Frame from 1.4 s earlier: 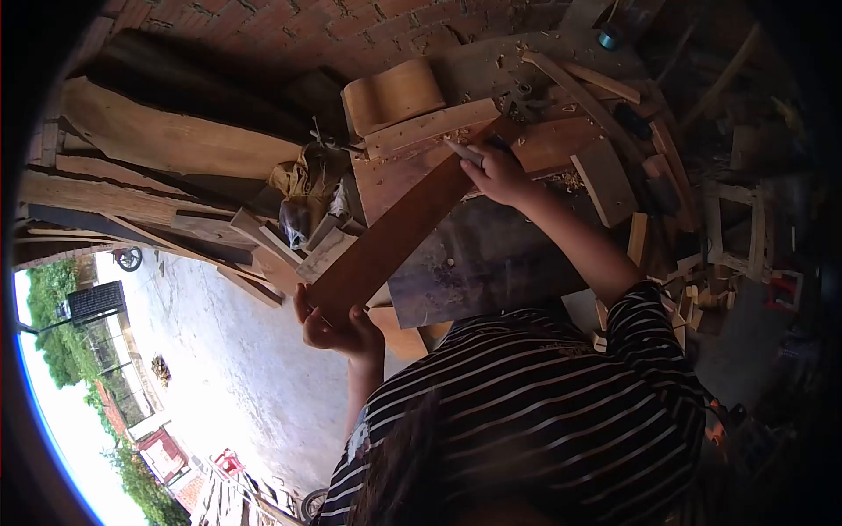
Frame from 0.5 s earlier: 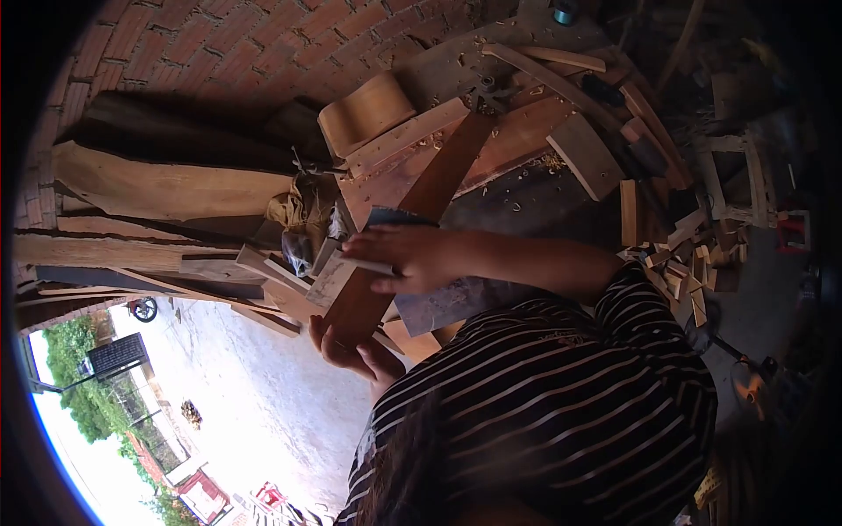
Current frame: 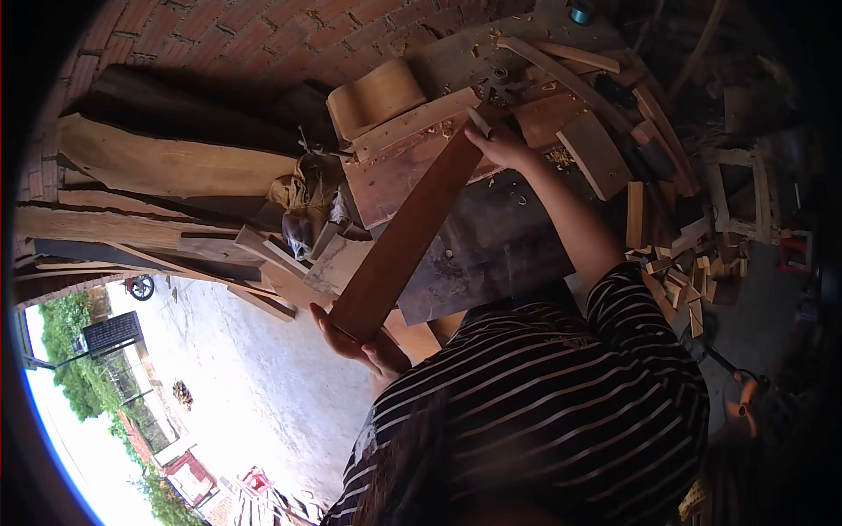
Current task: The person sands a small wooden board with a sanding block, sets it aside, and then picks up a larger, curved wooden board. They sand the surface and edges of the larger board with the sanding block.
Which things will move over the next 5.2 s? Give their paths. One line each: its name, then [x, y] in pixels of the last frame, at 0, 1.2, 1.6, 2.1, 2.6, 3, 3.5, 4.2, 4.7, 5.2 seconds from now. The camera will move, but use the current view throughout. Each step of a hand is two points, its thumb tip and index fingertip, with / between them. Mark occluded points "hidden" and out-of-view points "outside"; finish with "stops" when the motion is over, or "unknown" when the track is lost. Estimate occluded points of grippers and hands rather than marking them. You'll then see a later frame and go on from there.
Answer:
small narrow reddish-brown board: [412, 230] [408, 239] [415, 222] [415, 219] [409, 227] [392, 236] [389, 251] [372, 247] [376, 256] [327, 321]
sanding block with blue-backed sandpaper: [489, 124] [406, 202] [417, 166] [544, 161] [530, 210] [534, 202] [522, 201] [519, 164] [459, 144] [514, 164]
left hand: [361, 351]/[313, 320] [368, 354]/[323, 313] [355, 337]/[302, 307] [378, 307]/[324, 302] [385, 306]/[342, 299] [375, 305]/[337, 298] [385, 312]/[357, 304] [381, 305]/[321, 308] [389, 329]/[305, 318] [337, 351]/[313, 340]
right hand: [461, 136]/[463, 121] [381, 238]/[365, 201] [394, 197]/[387, 163] [527, 169]/[530, 146] [517, 225]/[518, 204] [528, 200]/[537, 202] [503, 215]/[507, 187] [509, 174]/[509, 154] [452, 154]/[458, 143] [508, 163]/[515, 157]

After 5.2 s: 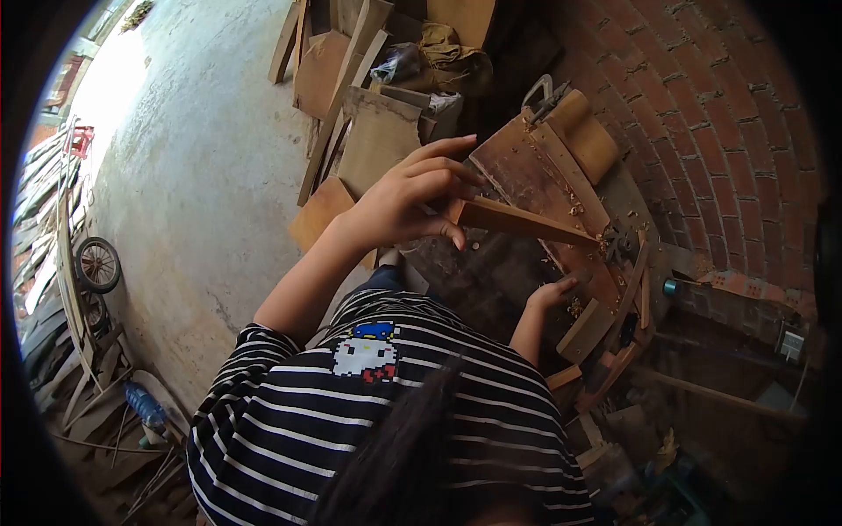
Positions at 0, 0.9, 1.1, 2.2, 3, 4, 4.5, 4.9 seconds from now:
small narrow reddish-brown board: [520, 222] [392, 181] [411, 170] [423, 169] [449, 134] stops
sanding block with blue-backed sandpaper: [574, 280] [520, 175] [520, 174] [519, 168] [520, 171] stops
large curved pale wooden board: [379, 138] [379, 138] [379, 138] [379, 138] [379, 138] [379, 138] [379, 138] [411, 141]
left hand: [467, 234]/[467, 197] [399, 140]/[386, 137] [420, 157]/[406, 152] [424, 169]/[421, 163] [452, 119]/[448, 117] [421, 126]/[418, 113] [418, 116]/[416, 114] [424, 106]/[424, 106]
right hand: [578, 278]/[575, 277] [497, 161]/[519, 150] [496, 164]/[517, 151] stops

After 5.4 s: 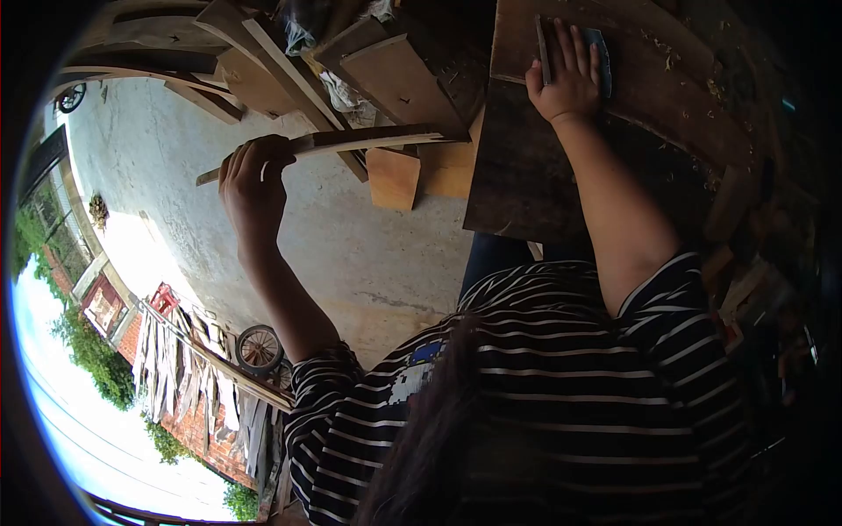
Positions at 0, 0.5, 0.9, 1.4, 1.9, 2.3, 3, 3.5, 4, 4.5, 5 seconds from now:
sanding block with blue-backed sandpaper: [574, 58] [572, 56] [585, 48] [509, 167] [637, 189] [639, 274] [767, 322] [756, 297] [700, 200] [684, 199] [730, 203]
large curved pale wooden board: [335, 139] [306, 218] [191, 299] outside hidden hidden hidden [767, 105] [647, 93] [632, 104] [607, 95]
left hand: [282, 150]/[282, 148] [197, 374]/[180, 368] outside/[120, 517] unknown
right hand: [537, 60]/[545, 27] [534, 57]/[548, 25] [535, 43]/[542, 12] [528, 147]/[496, 142] [672, 185]/[644, 171] [665, 264]/[641, 256] [758, 354]/[774, 296] [749, 293]/[763, 269] [698, 184]/[696, 153] [679, 184]/[672, 155] [729, 221]/[717, 202]

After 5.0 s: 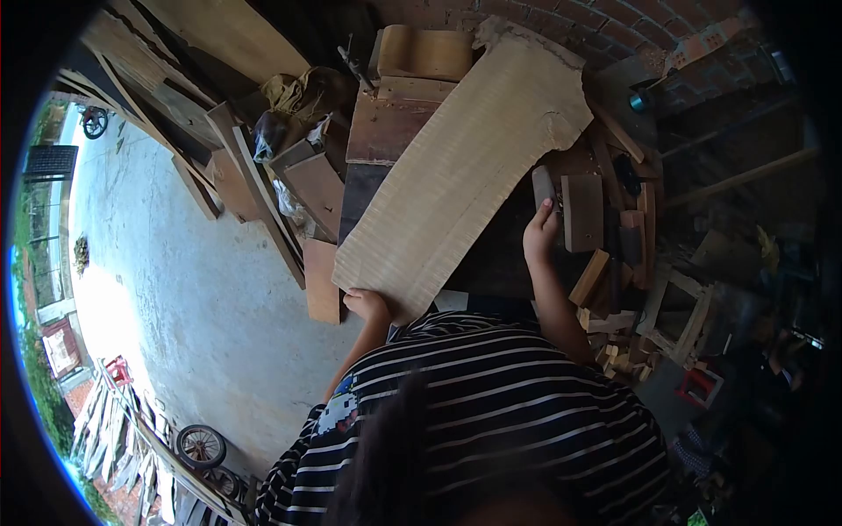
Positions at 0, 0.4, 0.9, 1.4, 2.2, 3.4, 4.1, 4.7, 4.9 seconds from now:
sanding block with blue-backed sandpaper: [545, 188] [537, 124] [400, 252] [486, 107] [411, 205] [480, 81] [459, 72] [393, 163] [459, 72]
large curved pale wooden board: [454, 171] [453, 177] [459, 177] [455, 187] [463, 171] [452, 190] [447, 192] stops
right hand: [545, 199]/[539, 197] [521, 133]/[534, 108] [398, 278]/[381, 250] [464, 122]/[467, 94] [398, 226]/[386, 199] [456, 87]/[459, 70] [444, 77]/[450, 81] [385, 180]/[379, 167] [441, 84]/[460, 83]

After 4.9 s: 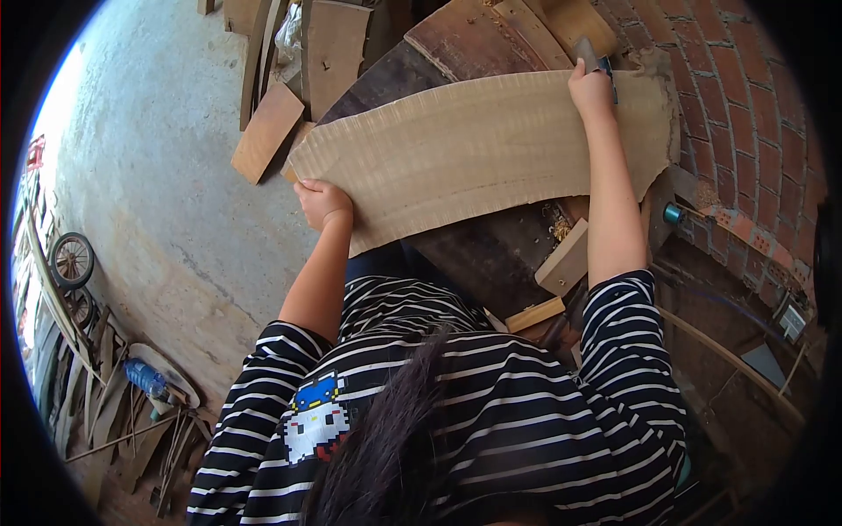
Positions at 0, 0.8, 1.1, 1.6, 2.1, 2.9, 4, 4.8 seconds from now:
sanding block with blue-backed sandpaper: [596, 66] [646, 85] [484, 141] [642, 171] [620, 198] [582, 183] [579, 187] [613, 188]
large curved pale wooden board: [474, 147] [475, 150] [490, 143] [499, 140] [503, 139] [505, 138] [475, 138] [473, 139]
right hand: [573, 58]/[583, 72] [611, 77]/[626, 84] [438, 152]/[462, 111] [634, 151]/[647, 153] [605, 177]/[627, 183] [560, 169]/[585, 156] [552, 179]/[574, 160] [591, 178]/[612, 163]

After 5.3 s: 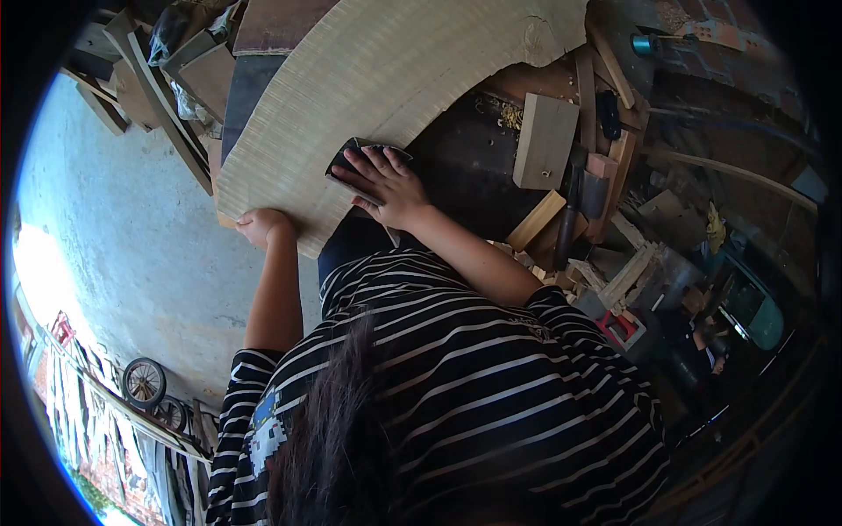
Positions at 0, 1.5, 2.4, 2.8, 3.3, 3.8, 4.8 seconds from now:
sanding block with blue-backed sandpaper: [367, 166] [391, 153] [426, 136] [409, 141] [455, 108] [472, 85] [466, 105]
large curved pale wooden board: [375, 76] [356, 78] [372, 75] [376, 71] [377, 70] [377, 70] [374, 79]
left hand: [238, 218]/[240, 222] [248, 183]/[218, 176] [334, 182]/[339, 131] [336, 181]/[342, 135] unknown
right hand: [354, 196]/[342, 162] [354, 163]/[388, 133] [396, 124]/[440, 117] [372, 134]/[416, 116] [415, 93]/[457, 80] [448, 73]/[487, 60] [452, 87]/[490, 73]

